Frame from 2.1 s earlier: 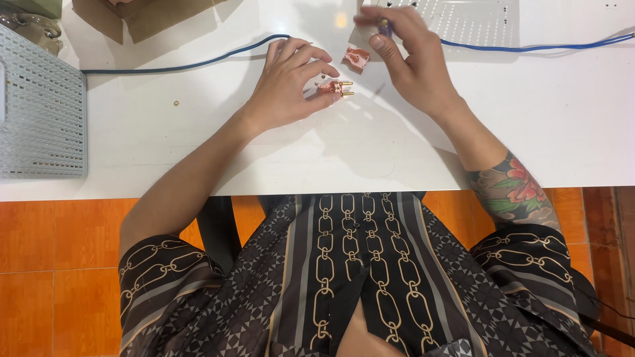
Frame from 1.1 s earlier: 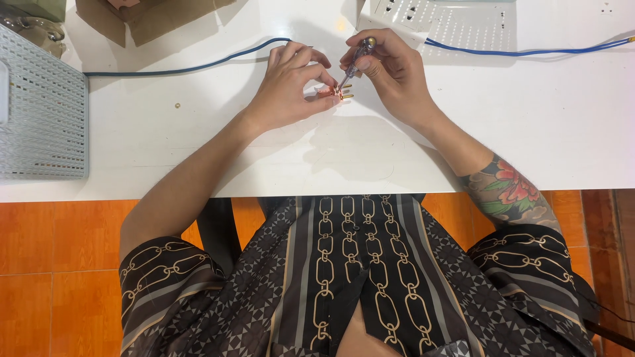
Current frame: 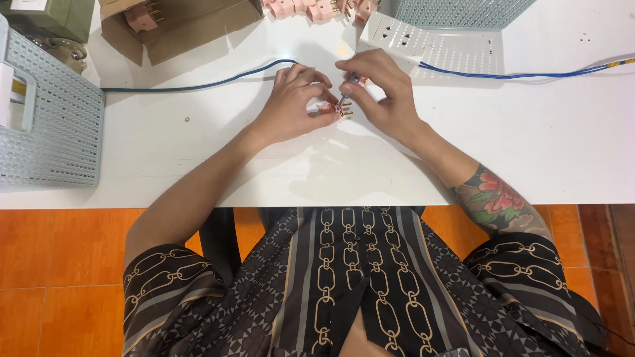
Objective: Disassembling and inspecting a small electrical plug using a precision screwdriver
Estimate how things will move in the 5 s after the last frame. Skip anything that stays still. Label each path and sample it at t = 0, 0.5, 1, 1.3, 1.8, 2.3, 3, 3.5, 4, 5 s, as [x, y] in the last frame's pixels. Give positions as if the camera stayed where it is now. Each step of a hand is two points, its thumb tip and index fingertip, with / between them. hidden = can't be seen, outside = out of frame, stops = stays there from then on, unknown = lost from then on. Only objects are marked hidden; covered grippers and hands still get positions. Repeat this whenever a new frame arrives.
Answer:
clear-handled screwdriver: [348, 88] [349, 88] [370, 67] [370, 81] [370, 97] [369, 94] [361, 107] [362, 106] [360, 109] [365, 96]
pink plug cover: [355, 82] [355, 82] [355, 82] [356, 83] [338, 95] [337, 92] [331, 109] [332, 109] [332, 111] [335, 96]
left hand: [341, 116]/[333, 111] [341, 117]/[333, 110] [339, 116]/[337, 101] [332, 110]/[327, 90] [334, 94]/[328, 91] [317, 74]/[320, 95] [312, 76]/[312, 84] [326, 92]/[321, 91] stops
right hand: [343, 84]/[339, 66] [345, 81]/[345, 66] [374, 61]/[386, 42] [355, 84]/[358, 66] [338, 99]/[343, 96] [344, 105]/[347, 85] [341, 117]/[342, 101] [344, 120]/[347, 97] [343, 120]/[349, 104] [341, 109]/[347, 89]

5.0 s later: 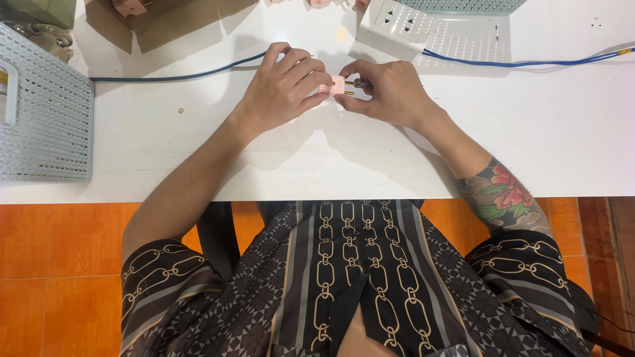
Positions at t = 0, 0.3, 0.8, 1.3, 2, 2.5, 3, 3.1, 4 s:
clear-handled screwdriver: [365, 84] [363, 86] [363, 87] [353, 74] [334, 77] [331, 76] [329, 80] [349, 76] [355, 70]
pink plug body with brass pins: [334, 87] [333, 89] [334, 90] [295, 36] [302, 32] [302, 34] [305, 35] [308, 38] [324, 56]
pink plug cover: [333, 84] [332, 87] [333, 88] [294, 33] [301, 32] [301, 34] [303, 35] [307, 38] [323, 56]
left hand: [328, 80]/[323, 79] [328, 81]/[327, 83] [330, 84]/[325, 82] [297, 41]/[295, 32] [299, 43]/[303, 32] [301, 43]/[305, 33] [302, 43]/[308, 38] [304, 50]/[311, 51] [323, 70]/[331, 60]
right hand: [340, 98]/[346, 77] [338, 101]/[346, 78] [337, 101]/[345, 79] [334, 68]/[332, 68] [314, 78]/[324, 71] [313, 74]/[320, 71] [329, 82]/[322, 75] [329, 72]/[326, 68] [332, 66]/[328, 65]

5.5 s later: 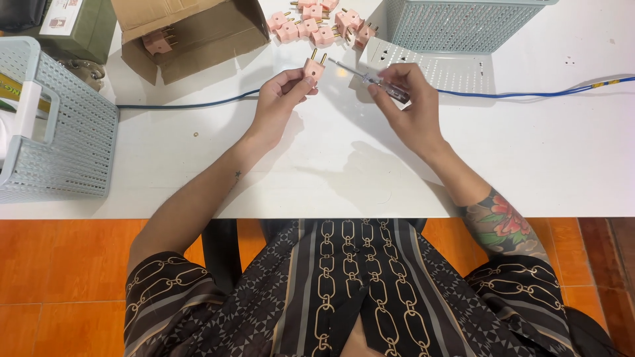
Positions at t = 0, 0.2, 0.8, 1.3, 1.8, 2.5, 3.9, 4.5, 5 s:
clear-handled screwdriver: [375, 82] [366, 88] [363, 94] [363, 93] [363, 93] [357, 99] [355, 95] stops
right hand: [373, 88]/[384, 79] [365, 95]/[364, 79] [360, 98]/[360, 88] [360, 97]/[360, 87] [362, 96]/[362, 86] [357, 101]/[356, 91] [351, 100]/[355, 98] [355, 93]/[347, 96] [348, 99]/[351, 92]

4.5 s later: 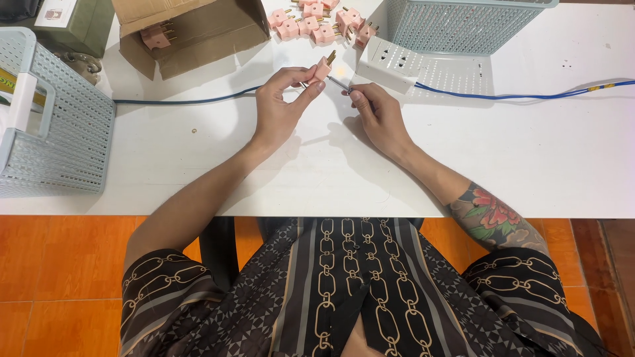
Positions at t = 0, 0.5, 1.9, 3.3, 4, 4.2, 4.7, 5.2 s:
pink plug body with brass pins: [322, 69] [323, 71] [324, 69] [324, 71] [313, 69] [314, 71] [307, 60] [201, 48]
pink plug cover: [320, 68] [321, 70] [322, 68] [322, 70] [312, 68] [313, 70] [307, 59] [200, 47]
left hand: [320, 84]/[318, 73] [321, 85]/[318, 77] [320, 85]/[316, 82] [318, 85]/[316, 78] [305, 76]/[299, 62] [303, 79]/[300, 67] [295, 82]/[293, 57] [240, 85]/[201, 71]
right hand: [355, 93]/[346, 96] [347, 99]/[350, 92] [344, 102]/[355, 95] [355, 97]/[350, 114] [357, 104]/[355, 95] [349, 108]/[347, 99] [300, 66]/[298, 61] [201, 48]/[202, 53]

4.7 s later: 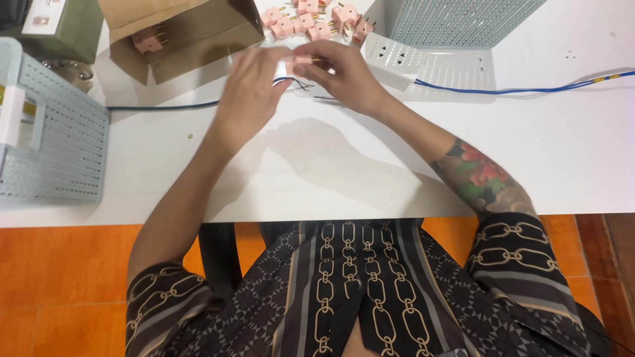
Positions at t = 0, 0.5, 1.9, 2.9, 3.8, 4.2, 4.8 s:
pink plug body with brass pins: [303, 60] [194, 50] hidden hidden hidden hidden hidden
pink plug cover: [302, 59] [192, 49] hidden hidden hidden hidden hidden
left hand: [291, 83]/[288, 57] [236, 85]/[195, 72] [219, 90]/[185, 84] [260, 266]/[258, 258] [265, 273]/[261, 269] [311, 142]/[303, 146] [343, 152]/[347, 136]
right hand: [295, 67]/[293, 61] [193, 50]/[195, 55] [184, 159]/[198, 163] [425, 259]/[422, 255] [453, 263]/[447, 260] [443, 247]/[434, 247] [364, 146]/[357, 146]

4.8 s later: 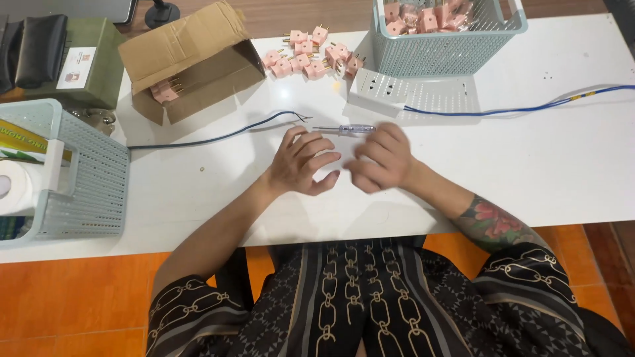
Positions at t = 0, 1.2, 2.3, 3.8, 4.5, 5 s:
left hand: [337, 172]/[339, 158] [358, 191]/[365, 161] [302, 115]/[302, 98] [322, 122]/[320, 124] stops
right hand: [356, 165]/[350, 166] [328, 186]/[316, 182] [336, 156]/[328, 146] [332, 125]/[334, 118] [332, 125]/[331, 125] [333, 127]/[335, 123]

